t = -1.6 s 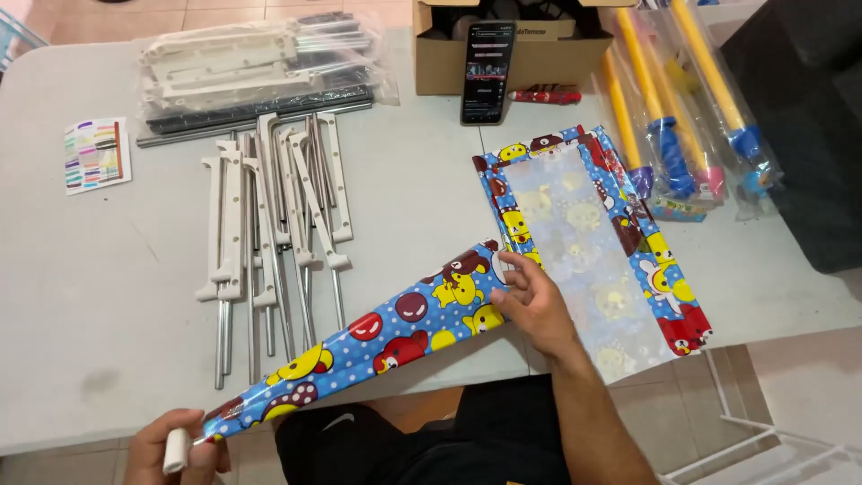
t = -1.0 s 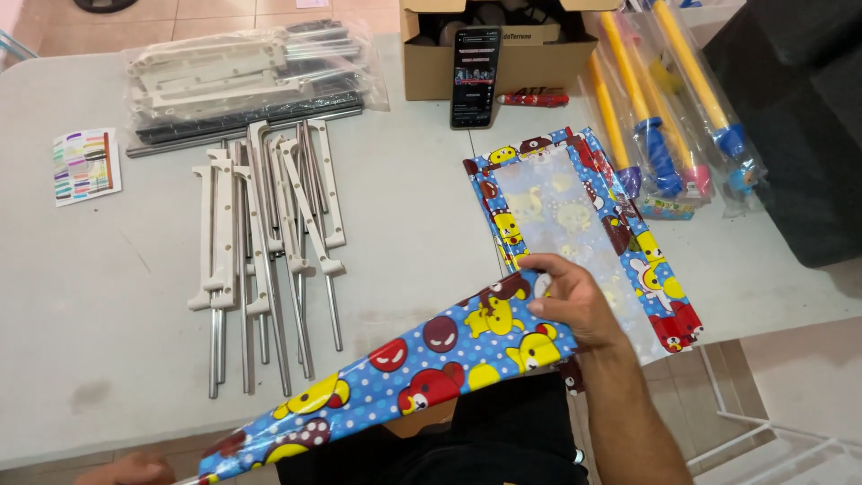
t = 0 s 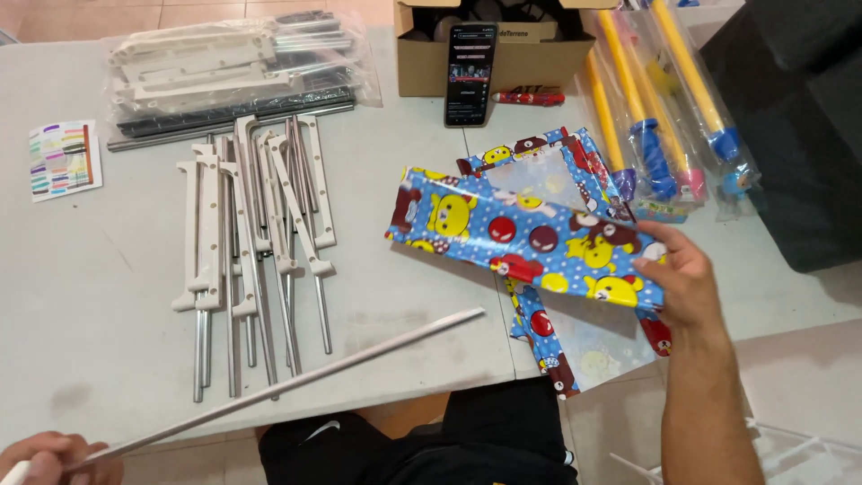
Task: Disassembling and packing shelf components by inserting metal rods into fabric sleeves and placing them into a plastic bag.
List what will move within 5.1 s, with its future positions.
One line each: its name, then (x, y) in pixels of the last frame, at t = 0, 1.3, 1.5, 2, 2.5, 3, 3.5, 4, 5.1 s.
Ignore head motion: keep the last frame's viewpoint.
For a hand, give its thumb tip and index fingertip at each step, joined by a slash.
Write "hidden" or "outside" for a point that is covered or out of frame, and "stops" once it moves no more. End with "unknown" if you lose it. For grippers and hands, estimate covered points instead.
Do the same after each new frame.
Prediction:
blue cartoon-print fabric sleeve: (528, 242) (478, 280) (478, 280) (478, 280) (478, 280) (478, 280) (474, 283) (492, 296) (411, 309)
metal rod: (276, 389) (411, 345) (375, 372) (384, 334) (315, 273) hidden hidden hidden hidden
white plastic shelf bracket: (16, 474) (207, 377) (195, 427) (183, 465) (220, 361) (241, 256) (258, 246) stops
left hand: (53, 460)/(79, 443) (228, 373)/(240, 361) (222, 426)/(205, 391) (134, 345)/(160, 337) (172, 270)/(168, 240) (230, 198)/(180, 145) (431, 351)/(433, 325) (435, 347)/(437, 324) (334, 258)/(328, 251)
right hand: (634, 258)/(641, 227) (458, 352)/(493, 339) (456, 349)/(483, 364) (443, 319)/(462, 310) (303, 290)/(307, 249) (453, 286)/(459, 249) (572, 257)/(580, 247) (629, 293)/(625, 265) (790, 316)/(783, 305)

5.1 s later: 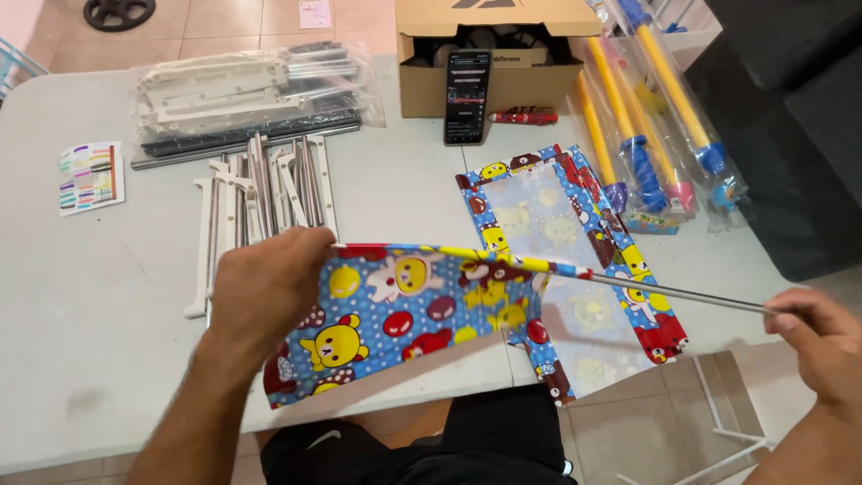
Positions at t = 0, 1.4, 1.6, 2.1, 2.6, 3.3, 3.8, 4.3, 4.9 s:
blue cartoon-print fabric sleeve: (404, 307) (543, 261) (543, 261) (543, 261) (546, 252) (546, 252) (530, 234) (525, 237) (498, 252)
metal rod: (606, 279) (386, 237) (239, 249) (260, 241) stops
left hand: (332, 259)/(326, 253) (391, 334)/(392, 311) (263, 309)/(247, 291) (418, 328)/(412, 306) (517, 295)/(491, 258) (503, 287)/(484, 255) (477, 281)/(474, 270) (482, 285)/(486, 271) (472, 288)/(480, 274)
right hand: (776, 315)/(769, 305) (412, 407)/(401, 372) (399, 389)/(392, 360) (458, 361)/(457, 344) (605, 298)/(624, 285) (604, 285)/(609, 280) (590, 268)/(597, 267) (577, 270)/(595, 254) (552, 267)/(575, 250)

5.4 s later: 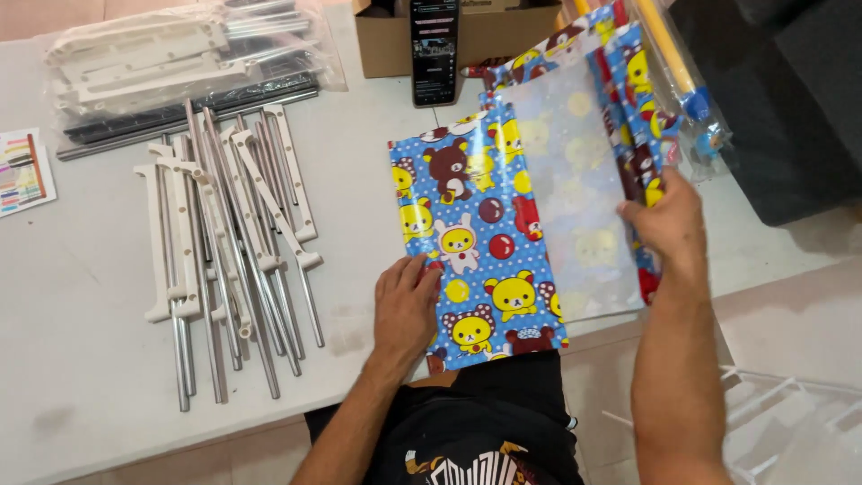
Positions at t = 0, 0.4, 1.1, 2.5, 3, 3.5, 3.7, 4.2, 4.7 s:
blue cartoon-print fabric sleeve: (474, 242) (439, 257) (410, 249) (410, 249) (410, 249) hidden hidden hidden hidden
blue cartoon-print fabric sleeve: (579, 182) (602, 172) (613, 171) (478, 269) (496, 283) (431, 271) (423, 262) stops
blue cartoon-print fabric sleeve: hidden hidden hidden (627, 174) (627, 174) (627, 174) (622, 168) (607, 163) (544, 211)
left hand: (444, 292)/(438, 270) (435, 304)/(426, 273) (424, 301)/(411, 269) (452, 282)/(455, 260) (493, 313)/(492, 265) (378, 264)/(351, 238) (375, 258)/(350, 237) (395, 270)/(390, 257) (453, 284)/(437, 246)
right hand: (616, 206)/(640, 181) (572, 238)/(590, 217) (555, 249)/(574, 226) (507, 290)/(499, 260) (516, 317)/(499, 291) (502, 286)/(508, 263) (554, 264)/(579, 240) (565, 256)/(588, 244) (486, 306)/(492, 298)

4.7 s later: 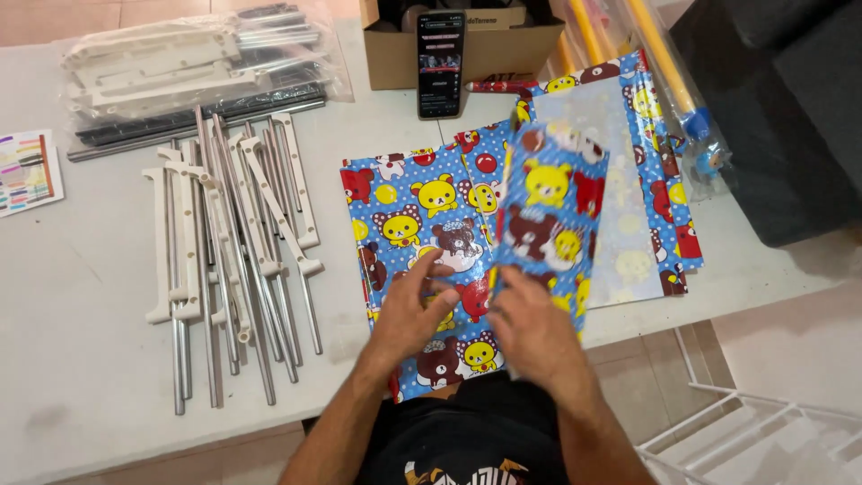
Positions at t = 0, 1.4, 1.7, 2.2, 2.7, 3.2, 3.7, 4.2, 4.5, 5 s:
blue cartoon-print fabric sleeve: (550, 222) (416, 275) (416, 275) (416, 275) hidden hidden hidden hidden hidden hidden
blue cartoon-print fabric sleeve: (620, 182) (591, 175) (567, 178) (547, 333) (458, 278) (387, 258) stops
blue cartoon-print fabric sleeve: hidden (628, 192) (628, 192) (628, 192) (628, 192) (610, 179) (563, 184) (486, 261) (540, 267) (468, 276)
left hand: (456, 293)/(441, 255) (386, 288)/(367, 262) (403, 289)/(391, 269) (471, 319)/(512, 286) (377, 256)/(330, 216) (367, 248)/(343, 223) (384, 254)/(377, 238) (452, 292)/(440, 267) (458, 299)/(429, 253) (430, 299)/(414, 252)
right hand: (488, 317)/(495, 309) (600, 265)/(607, 254) (597, 301)/(599, 295) (660, 374)/(648, 341) (533, 326)/(530, 309) (572, 280)/(591, 260) (639, 293)/(625, 284) (589, 301)/(583, 285) (601, 325)/(633, 301) (497, 348)/(497, 313)

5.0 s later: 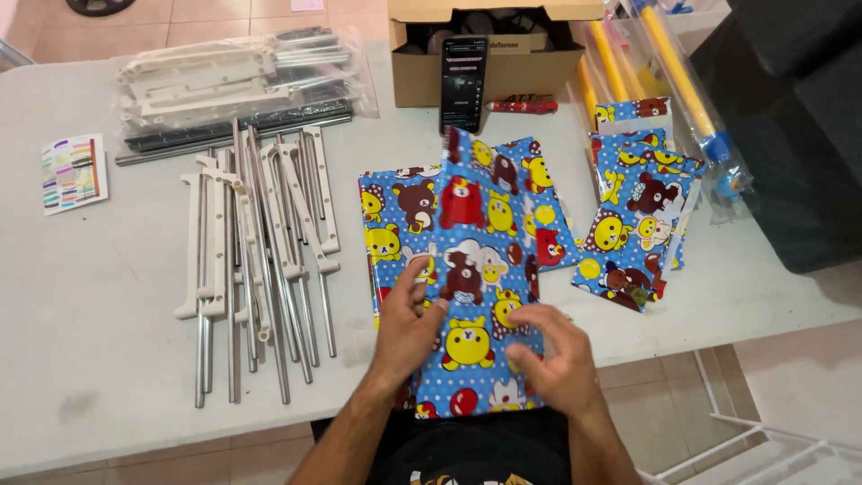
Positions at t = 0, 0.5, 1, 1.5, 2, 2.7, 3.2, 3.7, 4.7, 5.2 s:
blue cartoon-print fabric sleeve: (482, 276) (436, 282) (426, 207) stops
small cartoon-print fabric pocket: (544, 209) (544, 209) (544, 209) (544, 209) (522, 187) (440, 279) (466, 300) (462, 298) (476, 274) (494, 304)
left hand: (445, 300)/(430, 255) (394, 294)/(379, 271) (411, 308)/(395, 278) (410, 307)/(394, 277) (413, 305)/(398, 276) (439, 295)/(441, 279) (448, 308)/(436, 257) (437, 296)/(439, 276) (486, 334)/(494, 294) (462, 313)/(461, 267)
right hand: (508, 351)/(510, 318) (506, 333)/(520, 306) (628, 281)/(674, 268) (564, 276)/(568, 254) (551, 247)/(536, 229) (456, 336)/(452, 335) (488, 293)/(502, 252) (491, 291)/(499, 253) (491, 306)/(499, 275) (515, 294)/(522, 263)

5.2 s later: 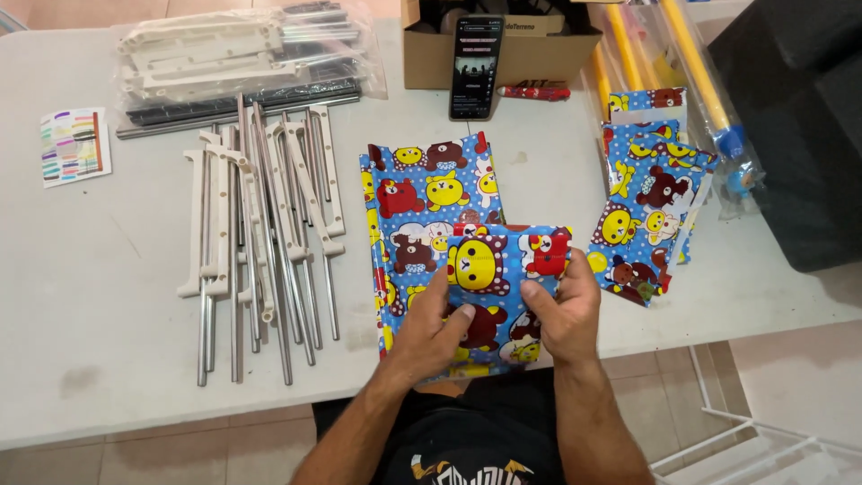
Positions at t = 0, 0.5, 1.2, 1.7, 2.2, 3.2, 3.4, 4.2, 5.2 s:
small cartoon-print fabric pocket: (501, 296) (497, 308) (463, 290) (463, 290) (463, 290) hidden hidden hidden hidden
small cartoon-print fabric pocket: (649, 222) (649, 222) (649, 222) (661, 216) (650, 223) (461, 286) (454, 283) (454, 283) hidden
small cartoon-print fabric pocket: hidden hidden hidden hidden hidden (657, 215) (657, 215) (607, 272) (457, 266)
left hand: (468, 305)/(468, 258) (467, 313)/(454, 261) (426, 298)/(411, 263) (435, 291)/(414, 262) (436, 298)/(414, 269) (439, 293)/(404, 238) (418, 288)/(409, 253) (464, 316)/(456, 281) (444, 290)/(429, 251)
right hand: (523, 287)/(531, 256) (549, 262)/(535, 254) (605, 226)/(645, 209) (685, 232)/(692, 233) (636, 200)/(706, 187) (480, 263)/(501, 212) (555, 240)/(588, 209) (625, 257)/(638, 239) (647, 242)/(680, 238)

